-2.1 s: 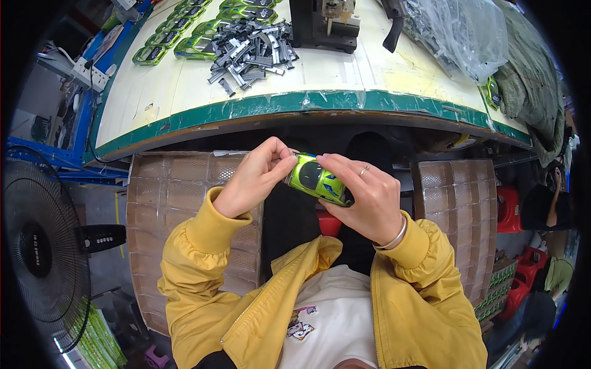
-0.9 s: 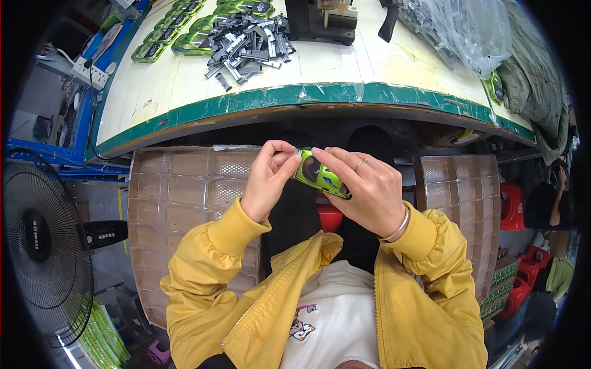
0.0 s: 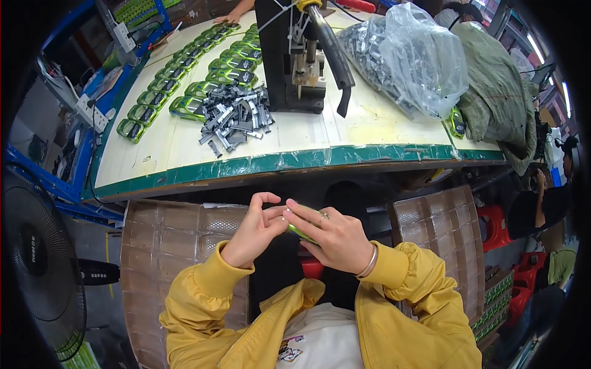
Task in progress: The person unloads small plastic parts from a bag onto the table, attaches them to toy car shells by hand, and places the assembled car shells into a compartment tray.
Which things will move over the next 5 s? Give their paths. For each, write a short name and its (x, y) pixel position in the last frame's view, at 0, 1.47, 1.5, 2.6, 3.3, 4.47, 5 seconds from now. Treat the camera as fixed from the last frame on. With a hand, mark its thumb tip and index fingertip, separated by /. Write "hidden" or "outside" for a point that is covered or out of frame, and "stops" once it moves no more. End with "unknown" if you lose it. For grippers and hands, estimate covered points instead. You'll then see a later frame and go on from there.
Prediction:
green toy car shell: (303, 230) (371, 153) (371, 153) (371, 157) (362, 161) (360, 160) (365, 158)
left hand: (288, 218)/(279, 201) (212, 142)/(199, 139) (212, 141)/(200, 138) (220, 143)/(214, 147) (223, 144)/(216, 146) (242, 140)/(245, 131) (226, 144)/(223, 137)
right hand: (310, 241)/(292, 214) (383, 126)/(361, 117) (383, 127)/(361, 118) (386, 128)/(359, 116) (375, 133)/(353, 123) (372, 129)/(345, 121) (376, 126)/(347, 117)

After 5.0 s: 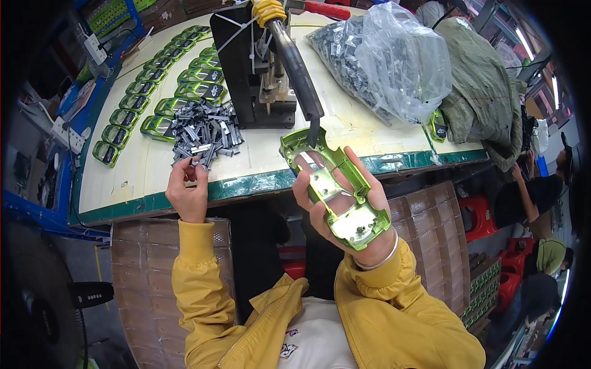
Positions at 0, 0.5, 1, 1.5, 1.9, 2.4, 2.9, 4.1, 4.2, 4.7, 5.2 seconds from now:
green toy car shell: (334, 188) (337, 187) (337, 188) (337, 189) (340, 214) (398, 221) (391, 209) stops
green toy car shell: (105, 153) (105, 153) (105, 153) (105, 153) (105, 153) (105, 153) (105, 153) (160, 169) (159, 175) (160, 179) (155, 180)
small gray plastic spoiler: (195, 161) (194, 169) (181, 156) (181, 156) (170, 157) (164, 159) (135, 125) (131, 177) (128, 179) (132, 183) hidden
left hand: (198, 166)/(195, 159) (200, 166)/(198, 160) (182, 160)/(180, 154) (181, 162)/(179, 157) (168, 164)/(165, 161) (157, 163)/(153, 160) (137, 126)/(137, 124) (129, 174)/(131, 173) (126, 175)/(129, 174) (132, 179)/(132, 181) (133, 178)/(133, 184)
right hand: (347, 150)/(314, 149) (350, 151)/(319, 148) (350, 152)/(319, 150) (350, 153)/(317, 151) (363, 189)/(334, 174) (393, 210)/(404, 206) (382, 210)/(396, 202) (147, 188)/(133, 156) (147, 194)/(132, 160) (148, 196)/(126, 166) (145, 196)/(114, 173)

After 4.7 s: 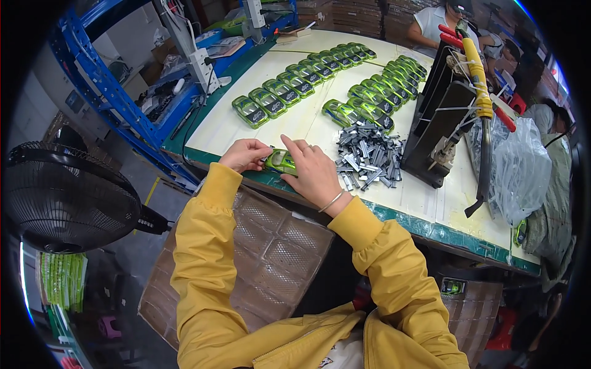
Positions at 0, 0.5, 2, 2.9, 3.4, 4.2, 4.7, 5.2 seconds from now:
green toy car shell: (284, 162) (278, 161) (315, 206) (437, 243) (441, 244) (445, 243) (447, 243) (451, 243)
small gray plastic spoiler: (268, 153) hidden (323, 175) hidden hidden hidden hidden hidden
left hand: (270, 149)/(267, 151) (270, 148)/(266, 154) (294, 171)/(295, 165) (332, 160)/(327, 159) (333, 161)/(326, 161) (333, 161)/(324, 165) (332, 163)/(327, 163) (338, 169)/(334, 165)
right hand: (288, 175)/(285, 137) (283, 173)/(268, 135) (334, 209)/(337, 174) (474, 227)/(462, 220) (479, 226)/(465, 219) stops

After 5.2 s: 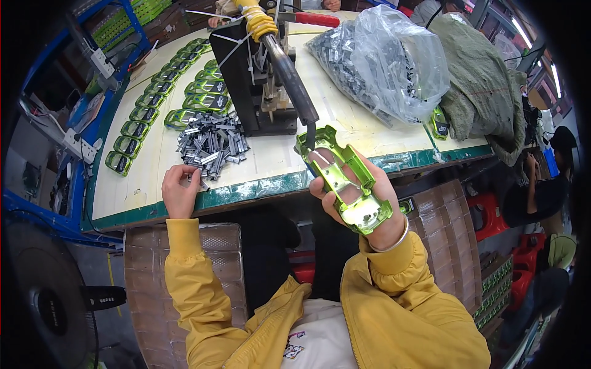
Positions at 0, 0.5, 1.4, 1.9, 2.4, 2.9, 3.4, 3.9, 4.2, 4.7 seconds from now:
green toy car shell: (343, 180) (341, 179) (340, 178) (340, 178) (334, 181) (327, 183) stops
small gray plastic spoiler: hidden hidden (176, 162) (197, 178) (197, 165) (180, 161) (186, 158) (182, 163) (186, 164) (186, 161)
left hand: (197, 172)/(192, 171) (197, 172)/(191, 172) (182, 174)/(184, 172) (212, 195)/(205, 168) (211, 172)/(202, 155) (181, 167)/(169, 154) (184, 170)/(181, 153) (184, 168)/(186, 161) (187, 169)/(186, 164) (189, 167)/(184, 157)

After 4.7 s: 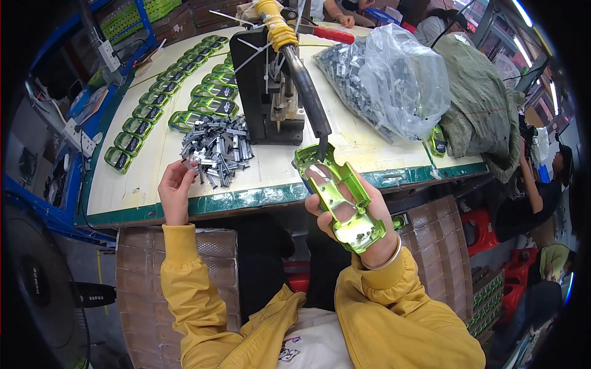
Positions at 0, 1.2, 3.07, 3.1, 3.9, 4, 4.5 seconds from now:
green toy car shell: (339, 196) (342, 191) (396, 251) (401, 256) (400, 246) stops
green toy car shell: (117, 160) (117, 160) (117, 160) (117, 160) (130, 162) (136, 166) (147, 190)
small gray plastic spoiler: (189, 164) (194, 167) hidden hidden (112, 148) (117, 150) (142, 152)
left hand: (191, 170)/(187, 160) (196, 174)/(192, 165) (186, 177)/(182, 175) (193, 177)/(189, 174) (113, 147)/(114, 151) (118, 150)/(118, 154) (138, 155)/(141, 158)
right hand: (352, 164)/(321, 166) (352, 162)/(326, 161) (398, 237)/(403, 233) (397, 239)/(406, 235) (373, 237)/(377, 226) (340, 237)/(337, 227) (176, 202)/(162, 174)

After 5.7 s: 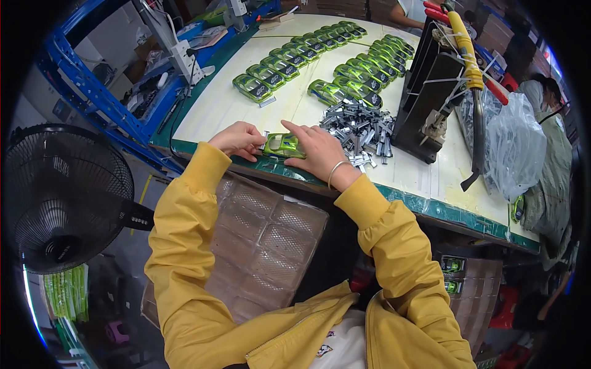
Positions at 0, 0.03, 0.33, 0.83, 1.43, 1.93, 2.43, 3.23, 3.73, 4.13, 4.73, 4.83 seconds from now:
green toy car shell: (284, 145) (284, 145) (279, 149) (331, 158) (484, 245) (510, 234) (512, 230) (506, 229) (503, 229) (500, 226) (507, 228) (507, 228)
small gray plastic spoiler: hidden hidden hidden hidden (369, 160) (354, 163) (356, 157) (356, 161) (356, 165) (353, 166) (345, 157) (344, 155)
left hand: (266, 139)/(258, 143) (266, 139)/(258, 143) (263, 141)/(258, 142) (265, 121)/(255, 116) (367, 162)/(362, 160) (358, 173)/(358, 166) (356, 169)/(351, 167) (352, 164)/(353, 159) (352, 169)/(353, 163) (349, 168)/(349, 163) (342, 159)/(340, 146) (341, 159)/(339, 146)
right hand: (289, 161)/(286, 122) (289, 162)/(284, 122) (283, 162)/(265, 135) (283, 169)/(284, 125) (444, 212)/(428, 201) (466, 204)/(454, 193) (471, 201)/(462, 191) unknown

